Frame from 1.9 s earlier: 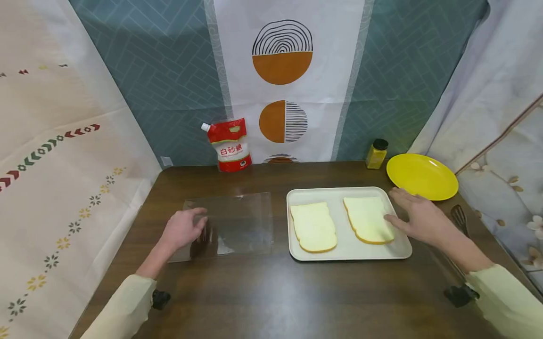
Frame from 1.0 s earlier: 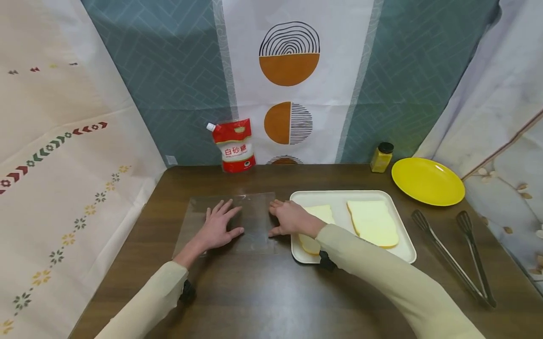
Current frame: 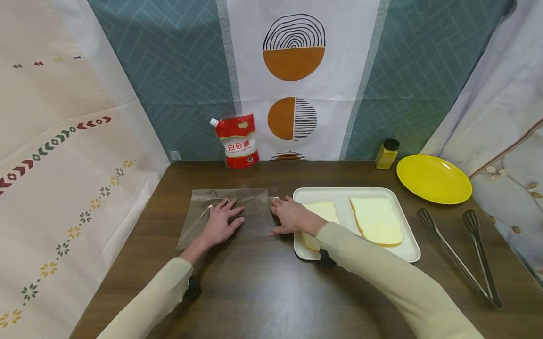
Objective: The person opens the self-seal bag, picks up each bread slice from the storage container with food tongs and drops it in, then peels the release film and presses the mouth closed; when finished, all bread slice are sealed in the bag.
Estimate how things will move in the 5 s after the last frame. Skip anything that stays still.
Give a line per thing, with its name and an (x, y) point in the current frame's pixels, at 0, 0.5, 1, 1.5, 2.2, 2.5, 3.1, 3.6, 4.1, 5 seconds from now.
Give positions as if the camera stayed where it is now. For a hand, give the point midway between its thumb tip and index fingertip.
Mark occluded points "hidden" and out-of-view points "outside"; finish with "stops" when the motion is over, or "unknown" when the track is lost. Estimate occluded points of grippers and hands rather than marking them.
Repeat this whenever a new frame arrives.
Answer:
left hand: (240, 214) (235, 209) (235, 209) (237, 212) (233, 209) (235, 213) (239, 214) (236, 212) (230, 206) (231, 206)
right hand: (267, 221) (268, 223) (268, 223) (265, 221) (266, 222) (266, 223) (266, 225) (265, 224) (265, 225) (319, 206)

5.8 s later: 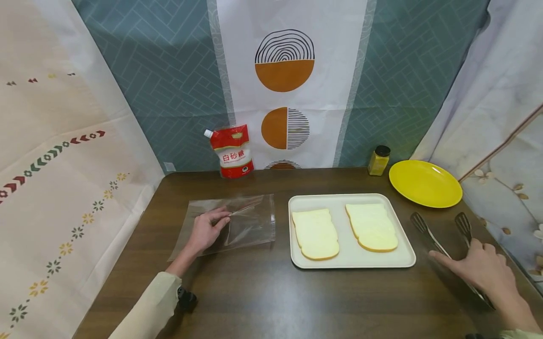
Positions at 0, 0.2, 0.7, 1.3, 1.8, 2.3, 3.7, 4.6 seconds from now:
metal food tongs: (458, 254) (458, 255) (457, 255) (433, 254) (409, 264) (400, 265) (396, 264) (395, 262)
right hand: (457, 252) (457, 255) (460, 261) (438, 256) (414, 267) (403, 269) (397, 270) (398, 271)

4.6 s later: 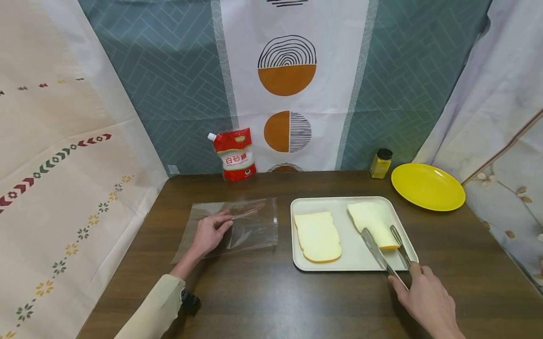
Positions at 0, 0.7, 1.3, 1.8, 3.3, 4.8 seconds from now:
metal food tongs: (397, 265) (384, 249) (348, 237) (331, 232) (290, 222) (275, 222)
slice of white bread: (373, 226) (346, 217) (305, 217) (284, 223) (247, 226) (239, 226)
right hand: (400, 273) (387, 259) (351, 242) (332, 236) (287, 224) (274, 222)

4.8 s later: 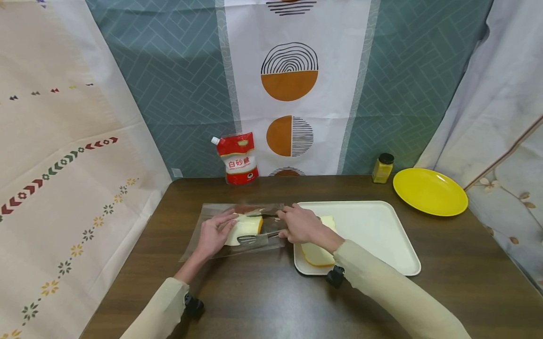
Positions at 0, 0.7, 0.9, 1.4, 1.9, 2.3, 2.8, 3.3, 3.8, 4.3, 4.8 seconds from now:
metal food tongs: (277, 225) (273, 224) (271, 223) (272, 223) (283, 220) (303, 226) (334, 236) (349, 254) (349, 271) (342, 276) (338, 276)
right hand: (276, 225) (271, 224) (269, 224) (271, 224) (283, 221) (306, 230) (337, 238) (356, 262) (356, 282) (349, 288) (340, 291)

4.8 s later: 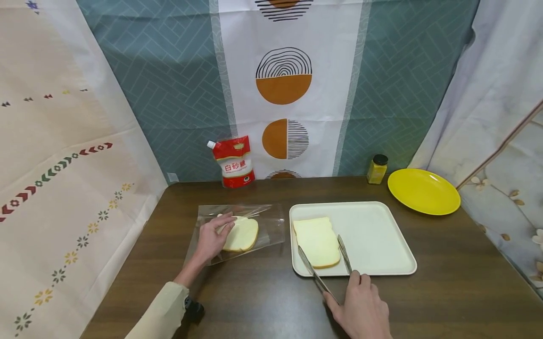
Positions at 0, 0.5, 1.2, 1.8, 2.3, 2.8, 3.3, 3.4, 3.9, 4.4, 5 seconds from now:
metal food tongs: (335, 277) (336, 275) (335, 274) (340, 273) (347, 252) (333, 242) (323, 238) (320, 236) (308, 225) (303, 220) (296, 222)
slice of white bread: (316, 242) (316, 242) (316, 242) (314, 236) (308, 225) (289, 225) (278, 230) (276, 229) (263, 227) (258, 226) (252, 228)
right hand: (337, 292) (337, 289) (338, 288) (343, 282) (351, 260) (337, 246) (326, 242) (325, 240) (310, 226) (304, 221) (298, 222)

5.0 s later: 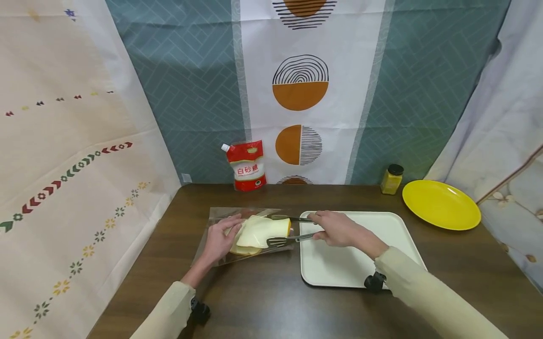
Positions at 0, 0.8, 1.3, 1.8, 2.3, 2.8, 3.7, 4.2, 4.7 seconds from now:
metal food tongs: (307, 228) (291, 229) (286, 229) (284, 229) (276, 230) (274, 231) (288, 228) (320, 229) (363, 236)
slice of white bread: (263, 232) (253, 232) (249, 232) (248, 231) (244, 230) (245, 233) (250, 234) stops
right hand: (309, 229) (291, 230) (285, 230) (284, 231) (276, 230) (276, 232) (289, 227) (321, 235) (366, 239)

